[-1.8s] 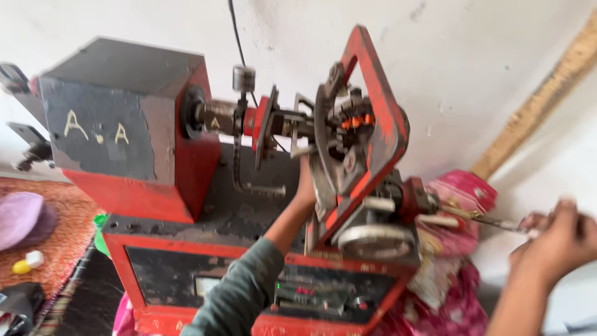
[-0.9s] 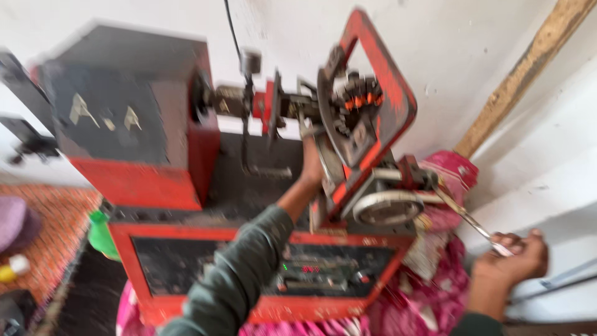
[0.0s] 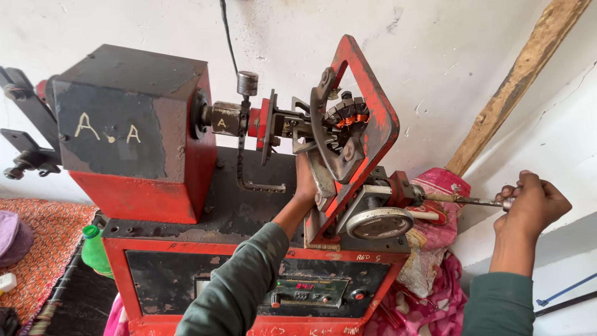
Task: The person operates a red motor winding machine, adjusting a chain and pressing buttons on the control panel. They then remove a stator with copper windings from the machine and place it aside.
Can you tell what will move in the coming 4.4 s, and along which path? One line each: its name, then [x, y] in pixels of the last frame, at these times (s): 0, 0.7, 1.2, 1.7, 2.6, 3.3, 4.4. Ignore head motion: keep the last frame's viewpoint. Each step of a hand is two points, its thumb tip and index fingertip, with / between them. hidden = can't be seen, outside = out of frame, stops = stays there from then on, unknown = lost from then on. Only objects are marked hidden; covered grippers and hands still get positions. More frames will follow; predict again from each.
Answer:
metal lever handle: [468, 201] [458, 167] [446, 158] [442, 164] [427, 165] [423, 161] [420, 168]
stator with copper windings: [349, 123] [348, 121] [350, 123] [343, 121] [341, 120] [338, 129] [344, 123]
left hand: [324, 153]/[320, 142] [326, 155]/[326, 156] [323, 156]/[325, 155] [320, 158]/[311, 145] [316, 160]/[310, 150] [310, 167]/[308, 159] [323, 167]/[315, 152]
right hand: [526, 172]/[526, 187] [497, 119]/[498, 130] [480, 102]/[475, 114] [484, 111]/[480, 121] [459, 103]/[472, 100] [437, 120]/[452, 106] [427, 125]/[450, 106]

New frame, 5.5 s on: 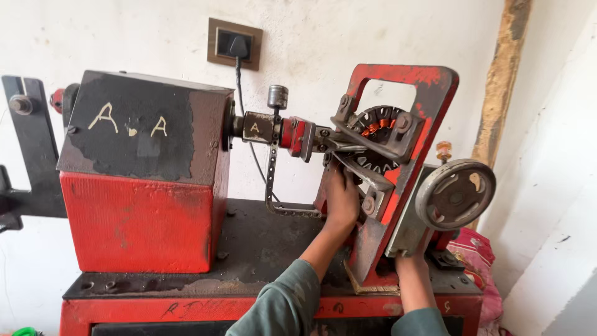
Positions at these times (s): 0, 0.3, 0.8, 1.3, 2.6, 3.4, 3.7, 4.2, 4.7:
left hand: [347, 168]/[345, 159] [348, 166]/[339, 154] [349, 161]/[343, 149] [345, 152]/[338, 146] [321, 110]/[329, 105] [315, 129]/[315, 115] [303, 147]/[314, 120] [297, 232]/[287, 201] outside/[279, 301]
right hand: [397, 201]/[407, 192] [403, 214]/[406, 208] [391, 226]/[392, 218] [403, 216]/[396, 211] [384, 228]/[389, 218] [385, 222]/[386, 219] [383, 220]/[385, 211] [404, 224]/[405, 212] [400, 287]/[410, 263]

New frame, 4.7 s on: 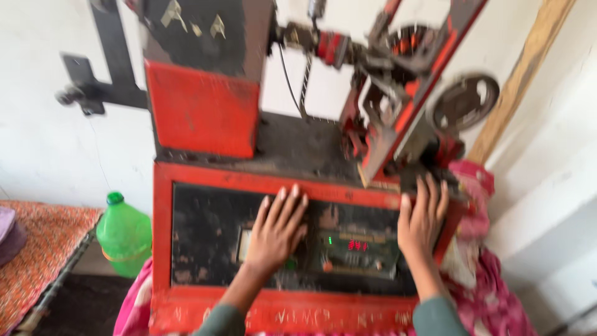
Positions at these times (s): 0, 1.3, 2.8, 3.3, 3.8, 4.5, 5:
winding flyer arm with counterweight: [311, 42] [308, 73] [298, 36] outside [314, 45] [291, 43] [319, 14]
stator with copper windings: [409, 51] hidden [413, 60] stops
left hand: [306, 225]/[304, 195] [313, 133]/[324, 120] [346, 43]/[366, 28] [332, 32]/outside [331, 88]/[313, 91] [337, 8]/[319, 29] [315, 46]/[313, 20]

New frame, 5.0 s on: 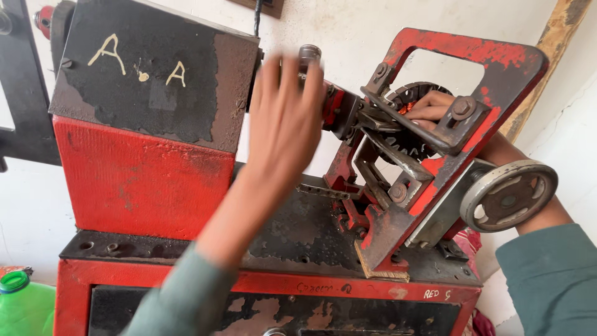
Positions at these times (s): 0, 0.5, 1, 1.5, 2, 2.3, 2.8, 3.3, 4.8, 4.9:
winding flyer arm with counterweight: [310, 61] [306, 96] [300, 91] [298, 92] [301, 99] [301, 96] [307, 88] [300, 82] [304, 91] [305, 90]
left hand: [303, 95]/[303, 66] [355, 121]/[339, 141] [315, 174]/[298, 154] [307, 133]/[292, 129] [314, 133]/[303, 137] [319, 143]/[305, 106] [312, 124]/[298, 85] [318, 64]/[300, 33] [319, 157]/[301, 132] [317, 150]/[293, 116]
right hand: [417, 123]/[406, 117] [415, 122]/[404, 117] [411, 122]/[403, 116] [413, 122]/[403, 114] [409, 122]/[400, 114] [406, 128]/[393, 114] [408, 121]/[398, 114] [411, 126]/[400, 118] [412, 117]/[403, 117] [412, 117]/[405, 117]

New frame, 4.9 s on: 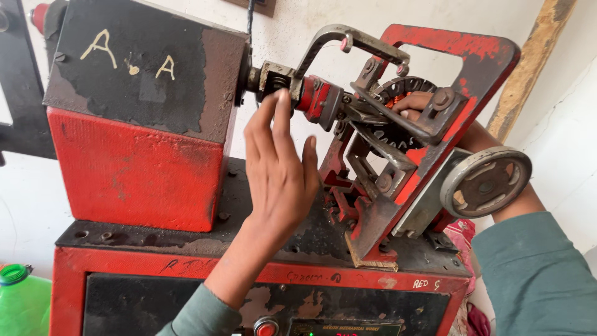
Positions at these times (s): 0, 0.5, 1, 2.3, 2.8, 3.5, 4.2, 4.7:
left hand: [307, 143]/[283, 110] [319, 213]/[306, 207] [290, 309]/[279, 265] [260, 308]/[264, 288] [260, 311]/[261, 294] outside/[261, 292] outside/[260, 291] outside/[263, 288]
right hand: [403, 113]/[396, 113] [411, 164]/[416, 152] [408, 240]/[425, 217] [389, 326]/[449, 296] [389, 325]/[446, 293] [394, 325]/[437, 288] [392, 322]/[442, 293] [392, 319]/[443, 293]

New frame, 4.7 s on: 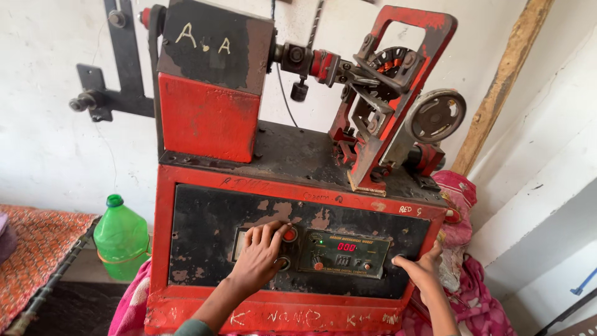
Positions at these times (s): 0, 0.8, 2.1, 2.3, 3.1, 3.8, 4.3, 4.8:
left hand: [282, 262]/[287, 223] [120, 66]/[79, 34] [118, 53]/[107, 58] [118, 55]/[107, 55] [125, 59]/[114, 56] [122, 62]/[116, 62] stops
right hand: [394, 260]/[441, 241] [302, 222]/[301, 207] [444, 34]/[455, 11] [449, 34]/[456, 14] stops

